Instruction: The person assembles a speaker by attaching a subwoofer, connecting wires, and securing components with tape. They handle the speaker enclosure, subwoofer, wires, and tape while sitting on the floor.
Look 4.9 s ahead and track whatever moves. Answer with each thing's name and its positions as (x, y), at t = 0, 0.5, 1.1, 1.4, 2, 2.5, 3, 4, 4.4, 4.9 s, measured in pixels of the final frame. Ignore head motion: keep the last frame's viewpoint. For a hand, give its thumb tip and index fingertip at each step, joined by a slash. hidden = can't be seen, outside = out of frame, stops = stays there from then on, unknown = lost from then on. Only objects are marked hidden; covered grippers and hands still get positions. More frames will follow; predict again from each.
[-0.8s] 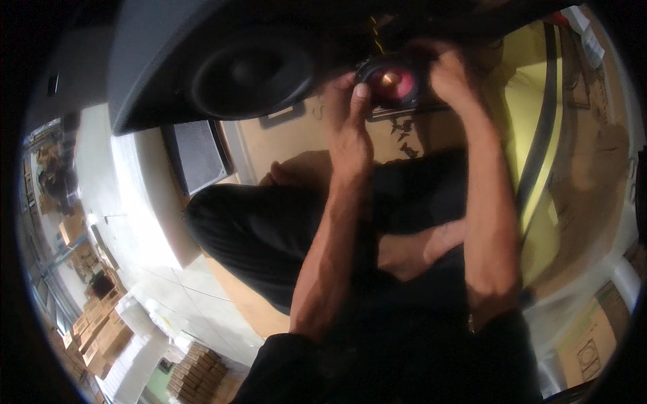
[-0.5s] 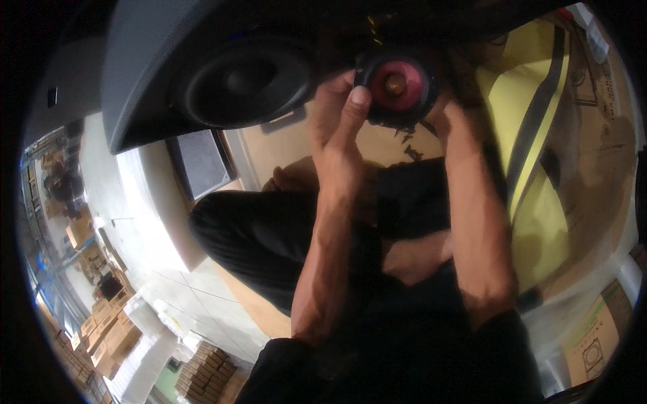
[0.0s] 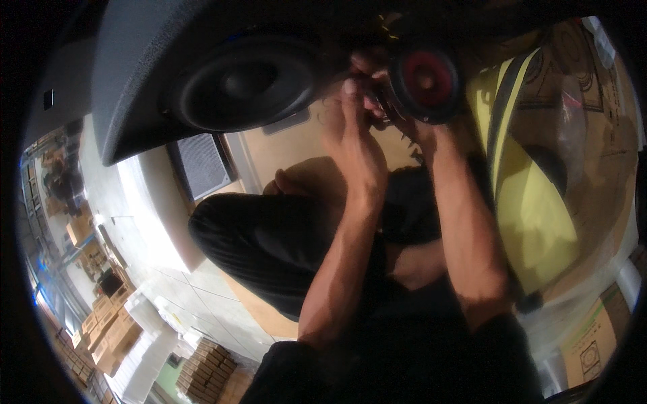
small red-cone speaker driver: (426, 82) (427, 82) (427, 79) (414, 79) (388, 87) (382, 93) (367, 100) (375, 102) (422, 86) (438, 72)
yellow and black twisted wire: (388, 28) (388, 30) (387, 31) (384, 25) (388, 24) (382, 28) (376, 32) (380, 33) (397, 27) (412, 29)
left hand: (349, 82)/(368, 91) (345, 64)/(353, 71) (341, 59)/(345, 67) (345, 59)/(352, 57) (348, 74)/(349, 74) (346, 79)/(349, 81) (344, 77)/(335, 77) (379, 99)/(363, 83) (383, 112)/(384, 74) (399, 90)/(412, 68)
right hand: (395, 68)/(353, 64) (364, 59)/(360, 52) (358, 62)/(351, 54) (369, 66)/(364, 55) (365, 66)/(369, 61) (369, 71)/(372, 67) (368, 69)/(370, 59) (377, 65)/(382, 47) (403, 59)/(398, 33) (390, 75)/(394, 46)

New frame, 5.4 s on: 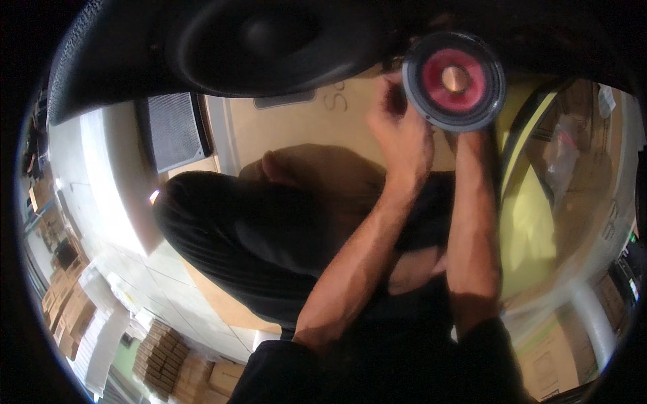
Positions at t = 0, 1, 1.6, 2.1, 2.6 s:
small red-cone speaker driver: (454, 80) (420, 81) (382, 73) (357, 71) (357, 71)
yellow and black twisted wire: (454, 30) (432, 24) (412, 21) (391, 22) (386, 26)
left hand: (424, 78)/(416, 70) (400, 70)/(390, 61) (398, 65)/(400, 50) (414, 53)/(388, 37) (413, 48)/(387, 36)
right hand: (417, 65)/(437, 45) (446, 62)/(453, 36) (445, 49)/(451, 37) stops

